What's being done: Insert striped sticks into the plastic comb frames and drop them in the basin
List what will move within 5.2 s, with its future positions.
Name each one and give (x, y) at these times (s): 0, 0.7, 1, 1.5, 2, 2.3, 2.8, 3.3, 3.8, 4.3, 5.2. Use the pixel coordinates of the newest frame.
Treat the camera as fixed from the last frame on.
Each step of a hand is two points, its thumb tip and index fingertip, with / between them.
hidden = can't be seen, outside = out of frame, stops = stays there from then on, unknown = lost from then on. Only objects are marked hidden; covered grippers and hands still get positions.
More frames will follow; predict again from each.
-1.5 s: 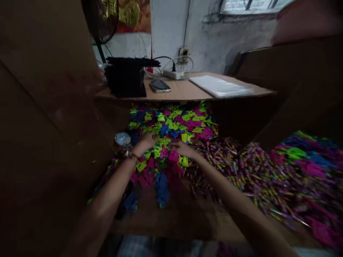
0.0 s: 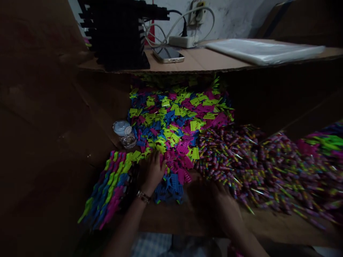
pink plastic comb frame: hidden (175, 179) (179, 181) (180, 191) (201, 196) stops
blue plastic comb frame: hidden hidden hidden hidden (176, 182) (178, 185) (181, 188) (181, 191) (177, 197) (181, 197) (173, 201)
striped stick with orange end: hidden (194, 179) (200, 188) (198, 202) (200, 194) (201, 190) (199, 191) (196, 195) (194, 204) (195, 202) (189, 205)
left hand: (165, 160)/(162, 151) (175, 177)/(171, 172) (180, 182)/(174, 173) (181, 197)/(181, 191) (177, 185)/(174, 174) (182, 187)/(178, 179) (185, 190)/(181, 183) (184, 195)/(183, 187) (179, 201)/(178, 193) (182, 200)/(184, 194) (176, 205)/(174, 198)
right hand: (215, 192)/(205, 184) (190, 182)/(187, 176) (196, 191)/(195, 186) (193, 206)/(187, 200) (214, 198)/(211, 197) (195, 190)/(192, 186) (196, 191)/(193, 188) (195, 201)/(192, 195) (190, 202)/(193, 203) (193, 206)/(192, 204) (187, 205)/(190, 207)

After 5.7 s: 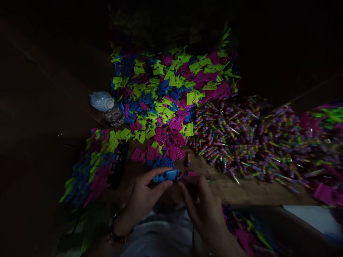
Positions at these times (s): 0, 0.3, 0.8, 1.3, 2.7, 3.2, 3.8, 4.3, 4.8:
blue plastic comb frame: (168, 176) (166, 182) (167, 173) (170, 178) (167, 178) (169, 175) (169, 191) (166, 189) (172, 189)
striped stick with orange end: (183, 180) (183, 187) (182, 177) (187, 180) (184, 185) (188, 185) (188, 198) (183, 195) (187, 194)
left hand: (170, 181)/(172, 171) (167, 186)/(170, 177) (170, 175)/(170, 168) (173, 179)/(174, 172) (171, 179)/(170, 169) (175, 179)/(171, 171) (175, 196)/(176, 190) (169, 192)/(167, 185) (176, 188)/(173, 175)
right hand: (181, 186)/(181, 184) (180, 189)/(180, 188) (180, 182)/(181, 182) (186, 184)/(186, 184) (181, 184)/(184, 185) (189, 189)/(188, 188) (187, 204)/(187, 204) (179, 196)/(182, 195) (189, 194)/(189, 193)

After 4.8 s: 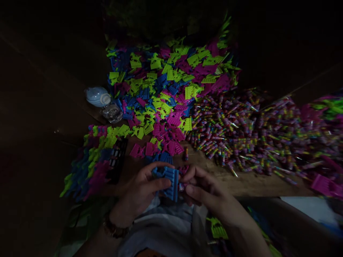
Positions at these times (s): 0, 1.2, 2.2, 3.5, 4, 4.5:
blue plastic comb frame: (168, 181) (169, 187) (161, 172) (167, 172) (264, 142) hidden
striped stick with orange end: (183, 186) (186, 191) (172, 176) hidden hidden hidden
left hand: (172, 181)/(170, 168) (172, 193)/(177, 180) (165, 173)/(164, 165) (171, 169)/(169, 162) unknown
right hand: (185, 186)/(185, 186) (190, 204)/(187, 197) (172, 177)/(175, 177) (191, 170)/(186, 164) (284, 154)/(276, 147) unknown

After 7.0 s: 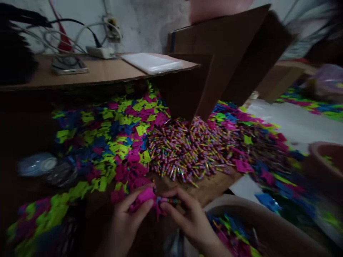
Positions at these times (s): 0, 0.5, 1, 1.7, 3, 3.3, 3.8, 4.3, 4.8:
pink plastic comb frame: (145, 198) (142, 206) (138, 213) (134, 200) (138, 224) (142, 212) (140, 230) (137, 216) (129, 222)
striped stick with blue tip: (168, 201) (162, 203) (155, 209) (154, 195) (164, 215) (169, 214) (160, 227) (154, 211) (166, 196)
left hand: (151, 198)/(149, 190) (148, 204)/(150, 192) (145, 212)/(148, 198) (140, 198)/(142, 187) (148, 228)/(153, 212) (148, 213)/(150, 196) (146, 232)/(153, 215) (145, 218)/(150, 203) (136, 223)/(139, 201)
right hand: (162, 202)/(161, 199) (158, 210)/(155, 201) (148, 209)/(151, 209) (146, 196)/(150, 196) (157, 221)/(159, 218) (165, 218)/(165, 213) (159, 233)/(154, 222) (156, 217)/(154, 214) (158, 203)/(157, 197)

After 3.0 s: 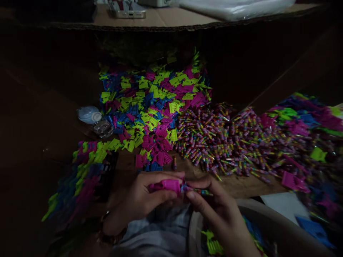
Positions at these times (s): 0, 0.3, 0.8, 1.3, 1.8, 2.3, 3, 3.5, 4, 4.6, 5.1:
pink plastic comb frame: (167, 186) (171, 178) (170, 191) (164, 180) (157, 182) (168, 179) hidden hidden hidden hidden hidden
pink plastic comb frame: hidden hidden hidden hidden hidden hidden (142, 161) (149, 172) (153, 178) (156, 186) (153, 193)
striped stick with blue tip: (195, 190) (201, 191) (190, 197) (180, 182) (196, 174) (182, 177) (175, 175) (171, 174) (170, 181) (172, 188) (171, 200)
left hand: (177, 193)/(183, 183) (178, 182)/(181, 169) (175, 196)/(186, 186) (172, 184)/(179, 174) (163, 184)/(167, 169) (171, 180)/(174, 164) (144, 163)/(142, 158) (155, 174)/(154, 167) (160, 180)/(163, 176) (162, 187)/(165, 182) (163, 199)/(164, 196)
right hand: (188, 191)/(188, 190) (196, 193)/(196, 188) (187, 201)/(185, 191) (182, 187)/(179, 184) (188, 178)/(185, 172) (182, 178)/(179, 172) (189, 166)/(185, 165) (167, 176)/(165, 172) (171, 187)/(169, 180) (173, 195)/(171, 187) (173, 205)/(170, 198)

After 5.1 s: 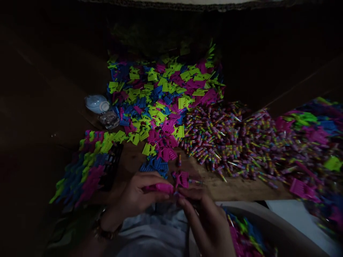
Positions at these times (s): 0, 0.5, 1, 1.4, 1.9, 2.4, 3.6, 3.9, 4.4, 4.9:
pink plastic comb frame: (161, 188) (163, 187) (167, 208) (165, 201) (158, 177) (165, 183) (163, 196) (163, 197) (162, 197) (159, 195)
striped stick with blue tip: (180, 196) (183, 191) (185, 211) (203, 216) (208, 196) (187, 185) hidden hidden hidden hidden
left hand: (171, 194)/(172, 191) (171, 190)/(176, 183) (169, 210)/(182, 200) (172, 205)/(180, 197) (165, 181)/(167, 176) (172, 187)/(174, 177) (170, 194)/(172, 187) (169, 196)/(172, 187) (169, 197)/(171, 190) (166, 192)/(168, 190)
right hand: (182, 201)/(178, 194) (184, 200)/(184, 194) (185, 219)/(179, 208) (199, 223)/(202, 218) (204, 198)/(203, 189) (188, 186)/(184, 180) (164, 216)/(173, 183) (164, 212)/(171, 186) (163, 207)/(170, 187) (162, 205)/(166, 183)

